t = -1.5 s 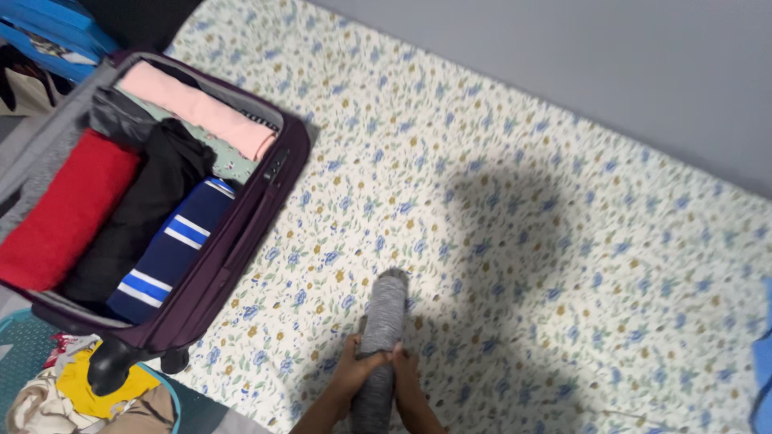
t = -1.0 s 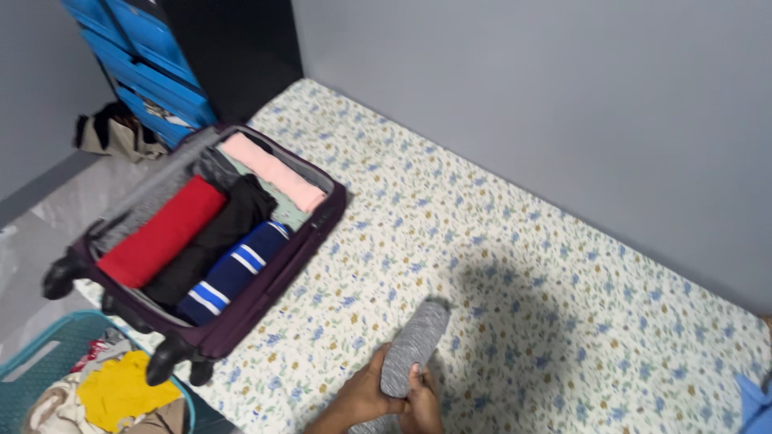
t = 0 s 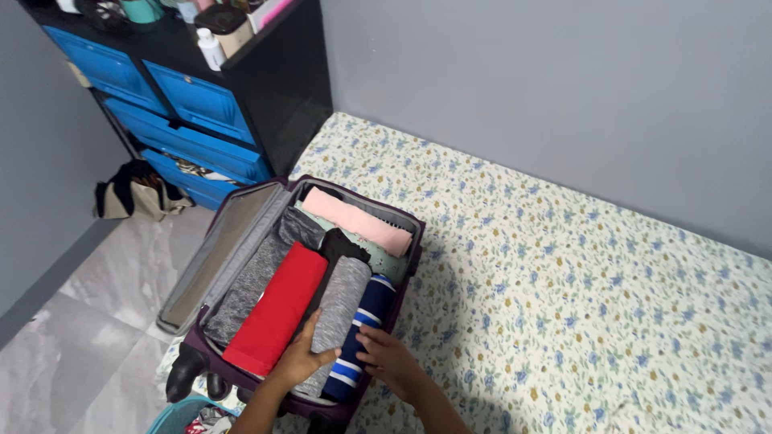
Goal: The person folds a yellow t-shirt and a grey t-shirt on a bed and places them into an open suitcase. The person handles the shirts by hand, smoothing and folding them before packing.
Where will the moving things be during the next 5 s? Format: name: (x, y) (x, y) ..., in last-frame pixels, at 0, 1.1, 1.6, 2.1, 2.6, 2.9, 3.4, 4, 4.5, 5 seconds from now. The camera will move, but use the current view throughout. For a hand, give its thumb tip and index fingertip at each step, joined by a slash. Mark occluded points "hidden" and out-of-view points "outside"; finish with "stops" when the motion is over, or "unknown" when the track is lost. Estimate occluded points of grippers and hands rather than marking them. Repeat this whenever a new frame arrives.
rolled grey t-shirt: (333, 323) (336, 316) (331, 305) stops
left hand: (341, 352)/(318, 307) (323, 374)/(316, 350) (307, 423)/(308, 403) outside outside outside outside outside outside outside
right hand: (366, 336)/(363, 331) (377, 360)/(371, 356) (388, 396)/(374, 385) outside/(316, 425) (291, 421)/(286, 421) (300, 425)/(295, 428) outside outside outside outside

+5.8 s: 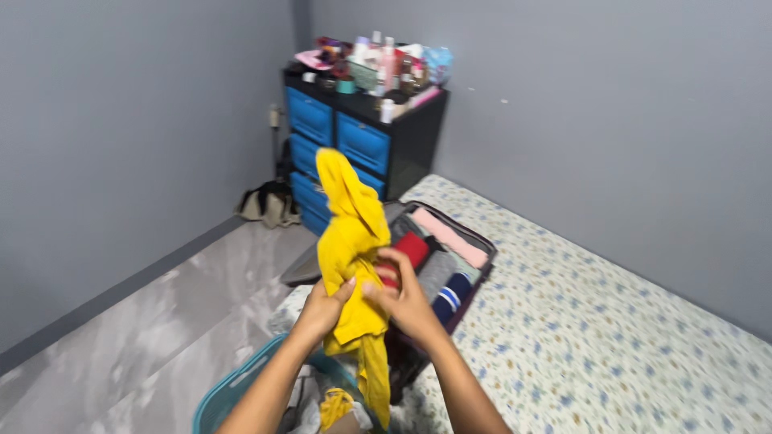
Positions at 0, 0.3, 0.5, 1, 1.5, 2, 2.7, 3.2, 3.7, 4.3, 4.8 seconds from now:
yellow t-shirt: (355, 271) (413, 282) (437, 302) (516, 342) outside outside (669, 419) (678, 422) (686, 401) (702, 386) (693, 383)
left hand: (354, 280)/(359, 274) (411, 255)/(419, 249) (430, 241)/(441, 238) (517, 272)/(522, 267) outside/(704, 426) (704, 406)/(696, 395) (677, 371)/(680, 375) (752, 424)/(730, 379) (697, 341)/(696, 335) (701, 354)/(673, 335) (710, 346)/(699, 340)
right hand: (368, 288)/(379, 254) (415, 358)/(440, 332) (456, 411)/(465, 411) outside (769, 427)/(757, 422) (716, 427)/(729, 419) (719, 408)/(730, 404) (751, 398)/(739, 389) (726, 389)/(734, 383) (769, 345)/(745, 326) (743, 358)/(717, 347)

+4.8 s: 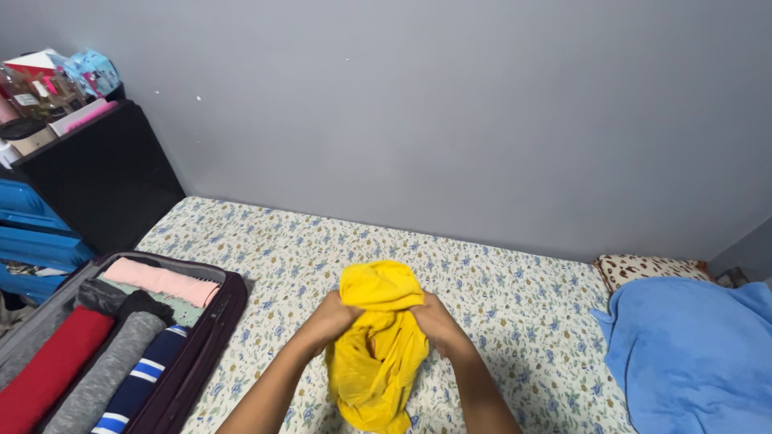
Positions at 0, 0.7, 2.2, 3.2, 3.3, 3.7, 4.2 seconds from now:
yellow t-shirt: (378, 342) (378, 367) (391, 365) (405, 348) (399, 345) (338, 325) (383, 370)
left hand: (369, 304)/(372, 296) (379, 349)/(373, 322) (382, 329)/(381, 318) (345, 265)/(353, 278) (321, 254)/(333, 266) (130, 263)/(145, 260) (389, 350)/(366, 302)
right hand: (401, 299)/(389, 295) (418, 318)/(405, 311) (424, 334)/(404, 326) (448, 335)/(464, 324) (452, 327)/(472, 320) (484, 317)/(494, 315) (388, 317)/(380, 294)

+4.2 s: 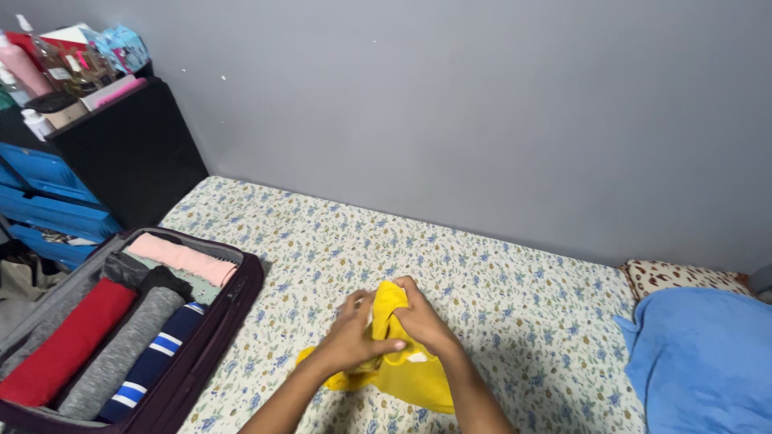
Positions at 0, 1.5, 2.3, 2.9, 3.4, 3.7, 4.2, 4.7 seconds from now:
yellow t-shirt: (392, 364) (386, 359) (392, 367) (394, 364) (411, 356) (439, 334) (416, 326) (405, 356)
left hand: (398, 345)/(378, 295) (376, 321)/(383, 307) (388, 327)/(398, 312) (383, 327)/(398, 306) (408, 307)/(398, 315) (399, 274)/(403, 272) (261, 212)/(265, 208) (409, 343)/(399, 315)
right hand: (399, 311)/(391, 287) (422, 328)/(414, 310) (406, 339)/(419, 325) (419, 349)/(407, 331) (435, 305)/(417, 298) (470, 308)/(456, 307) (559, 307)/(539, 310) (430, 298)/(424, 284)

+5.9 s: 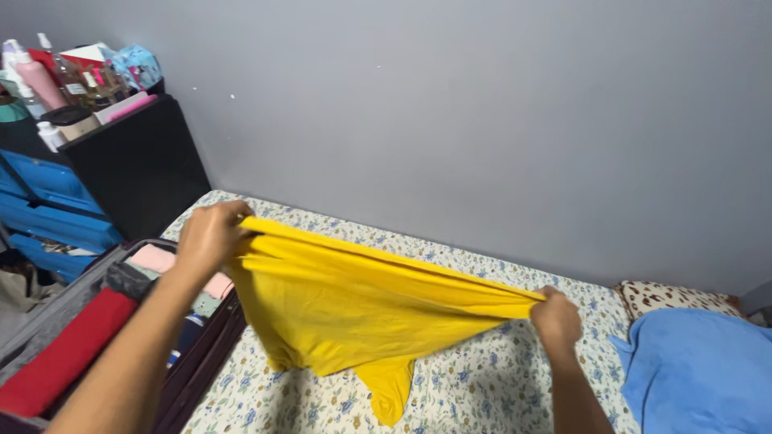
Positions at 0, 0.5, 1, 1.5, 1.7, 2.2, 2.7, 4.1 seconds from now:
yellow t-shirt: (356, 301) (366, 339) (375, 343) (381, 226) (398, 211) (399, 344) (384, 373) (406, 302)
left hand: (254, 231)/(253, 214) (232, 293)/(228, 276) (265, 270)/(280, 275) (265, 146)/(270, 143) (259, 158)/(265, 155) (273, 378)/(268, 376) (251, 418)/(256, 398) (298, 211)/(314, 222)
right hand: (543, 305)/(539, 291) (528, 320)/(518, 322) (530, 329)/(523, 343) (557, 171)/(542, 166) (589, 199)/(588, 185) (556, 403)/(544, 390) outside (554, 273)/(537, 268)

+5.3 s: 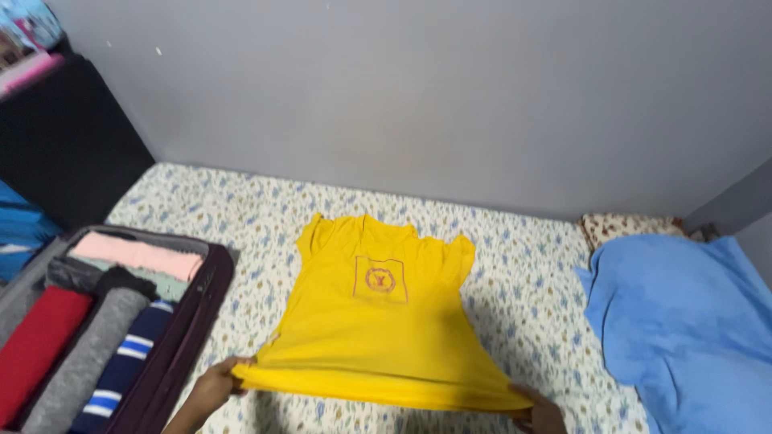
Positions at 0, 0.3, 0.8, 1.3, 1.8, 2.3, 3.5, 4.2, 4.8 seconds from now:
yellow t-shirt: (379, 316) (375, 365) (368, 422) (359, 404) (359, 404) (359, 404) (365, 363) (378, 344) (391, 336)
left hand: (237, 379)/(259, 359) outside outside (313, 412)/(312, 405) (394, 334)/(395, 333) (402, 301)/(403, 302) (406, 276)/(404, 274) (404, 277)/(399, 265) (371, 319)/(364, 308)
right hand: (519, 379)/(514, 392) outside outside outside (496, 375)/(490, 381) (487, 321)/(480, 316) (518, 372)/(503, 365) (519, 341)/(516, 355) (494, 331)/(501, 333)

